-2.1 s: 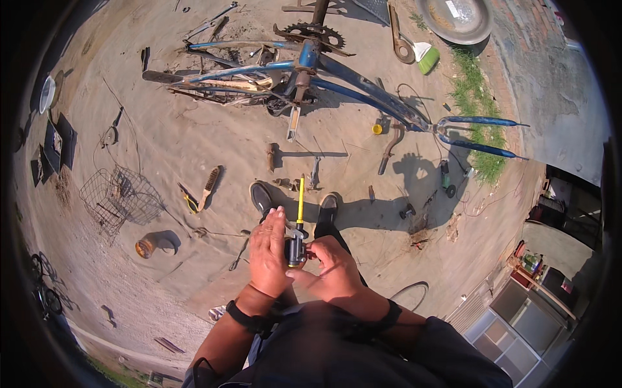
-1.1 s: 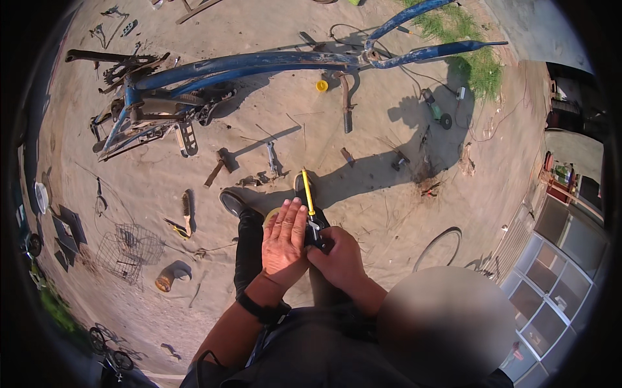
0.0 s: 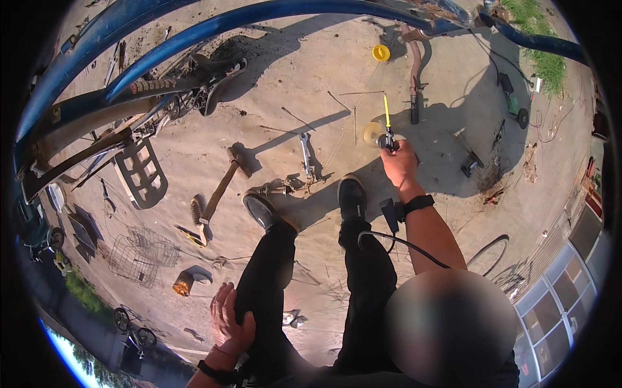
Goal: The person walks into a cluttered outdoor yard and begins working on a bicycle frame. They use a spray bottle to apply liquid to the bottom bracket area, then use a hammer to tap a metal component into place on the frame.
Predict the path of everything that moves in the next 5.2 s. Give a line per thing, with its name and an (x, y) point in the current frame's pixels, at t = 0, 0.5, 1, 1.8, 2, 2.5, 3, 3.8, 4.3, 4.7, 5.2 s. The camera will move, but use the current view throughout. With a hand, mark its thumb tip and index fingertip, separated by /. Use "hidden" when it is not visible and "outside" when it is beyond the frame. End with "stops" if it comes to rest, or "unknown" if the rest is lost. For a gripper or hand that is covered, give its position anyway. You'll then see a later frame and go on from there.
left hand: (247, 314)/(233, 291) (258, 314)/(245, 292) (261, 340)/(241, 322) (229, 355)/(211, 339) (227, 355)/(210, 339) (224, 355)/(206, 339) (222, 354)/(205, 338) (219, 354)/(201, 337) (195, 341)/(181, 327) (93, 270)/(100, 254) (83, 163)/(95, 167)
right hand: (384, 149)/(390, 148) (382, 162)/(388, 158) (387, 240)/(395, 230) (304, 318)/(320, 299) (301, 319)/(317, 300) (295, 321)/(310, 304) (293, 323)/(308, 307) (295, 325)/(311, 307) (195, 328)/(183, 282) unknown

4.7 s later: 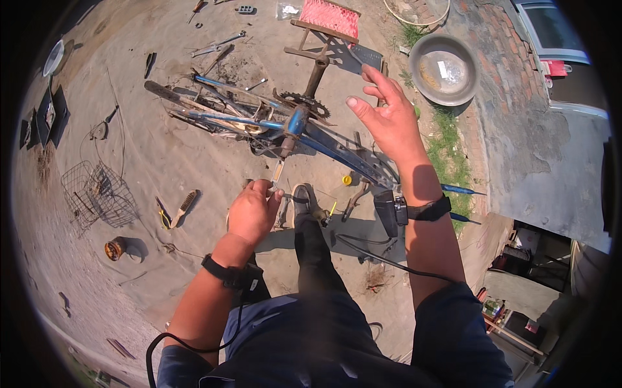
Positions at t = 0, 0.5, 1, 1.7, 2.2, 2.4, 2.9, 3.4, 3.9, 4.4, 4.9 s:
left hand: (278, 194)/(268, 190) (294, 159)/(277, 157) (292, 157)/(279, 157) (292, 157)/(278, 157) (272, 205)/(257, 200) (246, 241)/(234, 237) (216, 314)/(209, 312) (231, 349)/(228, 352) (202, 349)/(202, 355) (129, 321)/(127, 313) (63, 238)/(63, 232)
right hand: (350, 100)/(364, 71) (320, 76)/(321, 61) (327, 73)/(329, 65) (326, 72)/(328, 64) (330, 76)/(332, 64) (350, 99)/(353, 87) (301, 262)/(299, 246) (319, 285)/(320, 272) (330, 292)/(335, 283) (222, 253)/(234, 244) (172, 150)/(186, 151)

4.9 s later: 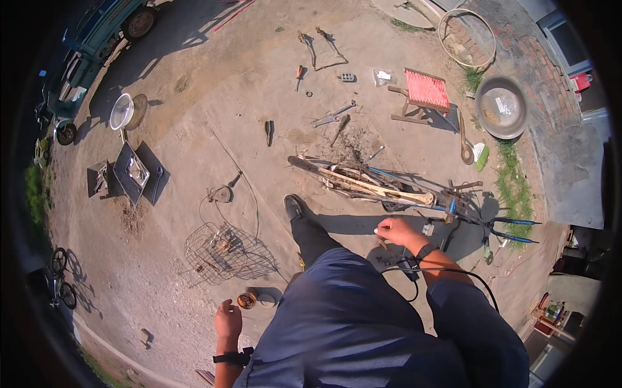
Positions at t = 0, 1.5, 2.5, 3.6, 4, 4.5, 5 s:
folding stool with red woven seat: (422, 95) (422, 95) (422, 95) (410, 67) (383, 37) (378, 69) (367, 76)
left hand: (236, 306)/(230, 300) (268, 20)/(269, 20) (396, 74)/(396, 68) (415, 40)/(413, 40) (391, 13)/(391, 14) (390, 38)/(389, 37) (376, 44)/(382, 42)
right hand: (374, 230)/(378, 228) (362, 121)/(359, 128) (307, 107)/(298, 109) (280, 93)/(274, 96) (224, 107)/(223, 107) (212, 102)/(213, 103) (191, 106)/(194, 107)

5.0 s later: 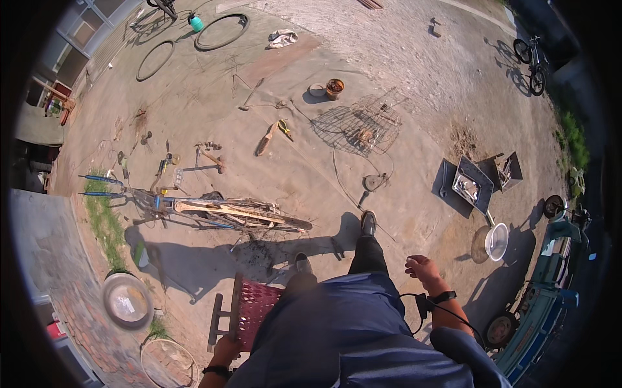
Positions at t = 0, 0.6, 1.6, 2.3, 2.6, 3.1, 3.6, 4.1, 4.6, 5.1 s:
folding stool with red woven seat: (248, 312) (280, 299) (301, 238) (284, 159) (258, 144) (253, 108) (246, 84) (242, 99) (240, 103) (231, 108)
left hand: (241, 340)/(237, 344) (293, 330)/(286, 337) (338, 240)/(337, 248) (315, 128)/(321, 134) (276, 98)/(285, 106) (247, 67)/(258, 71) (266, 78)/(273, 85) (266, 98)/(272, 105) (267, 109)/(273, 115) (261, 130)/(267, 137)
right hand: (408, 260)/(406, 259) (447, 191)/(444, 194) (313, 59)/(315, 63) (200, 63)/(204, 65) (171, 90)/(176, 91) (159, 108)/(162, 108) (172, 95)/(175, 95) (176, 99)/(179, 98) (180, 93)/(184, 92) (193, 73)/(193, 73)

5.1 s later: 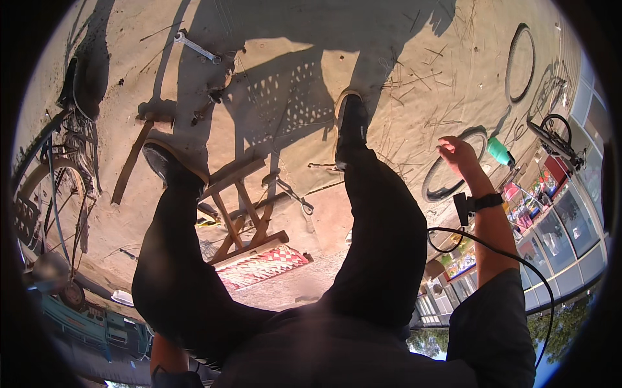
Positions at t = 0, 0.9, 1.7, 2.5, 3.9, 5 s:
folding stool with red woven seat: (249, 228) (228, 191) stops
wooden-handled hammer: (137, 150) (137, 150) (136, 145) (152, 161) (112, 362) (115, 380)
long rusty bolt: (324, 165) (324, 165) hidden hidden (546, 218) hidden
left hand: (172, 284)/(166, 274) (41, 201)/(40, 188) (105, 177)/(91, 166) (144, 186)/(127, 178) (184, 373)/(155, 371) (111, 379)/(109, 374)
right hand: (436, 147)/(438, 142) (344, 174)/(341, 176) (340, 161)/(336, 161) (352, 160)/(355, 158) (558, 199)/(558, 197) unknown

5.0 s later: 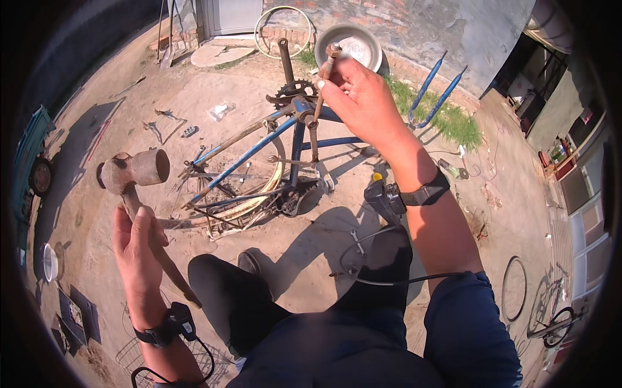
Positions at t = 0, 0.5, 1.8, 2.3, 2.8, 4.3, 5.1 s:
wooden-handled hammer: (141, 215) (191, 168) (192, 161) (196, 159) (197, 159) (200, 157) (201, 155)
long rusty bolt: (325, 80) (286, 83) (252, 105) (252, 106) (249, 109) (245, 112) (244, 111)
left hand: (140, 208)/(146, 210) (195, 157)/(199, 159) (197, 147)/(201, 150) (202, 145)/(205, 150) (204, 145)/(206, 150) (209, 145)/(212, 150) (211, 144)/(213, 149)
right hand: (324, 85)/(329, 80) (285, 92)/(294, 84) (264, 110)/(258, 102) (265, 111)/(256, 104) (257, 115)/(248, 103) (253, 117)/(245, 107) (254, 118)/(246, 109)

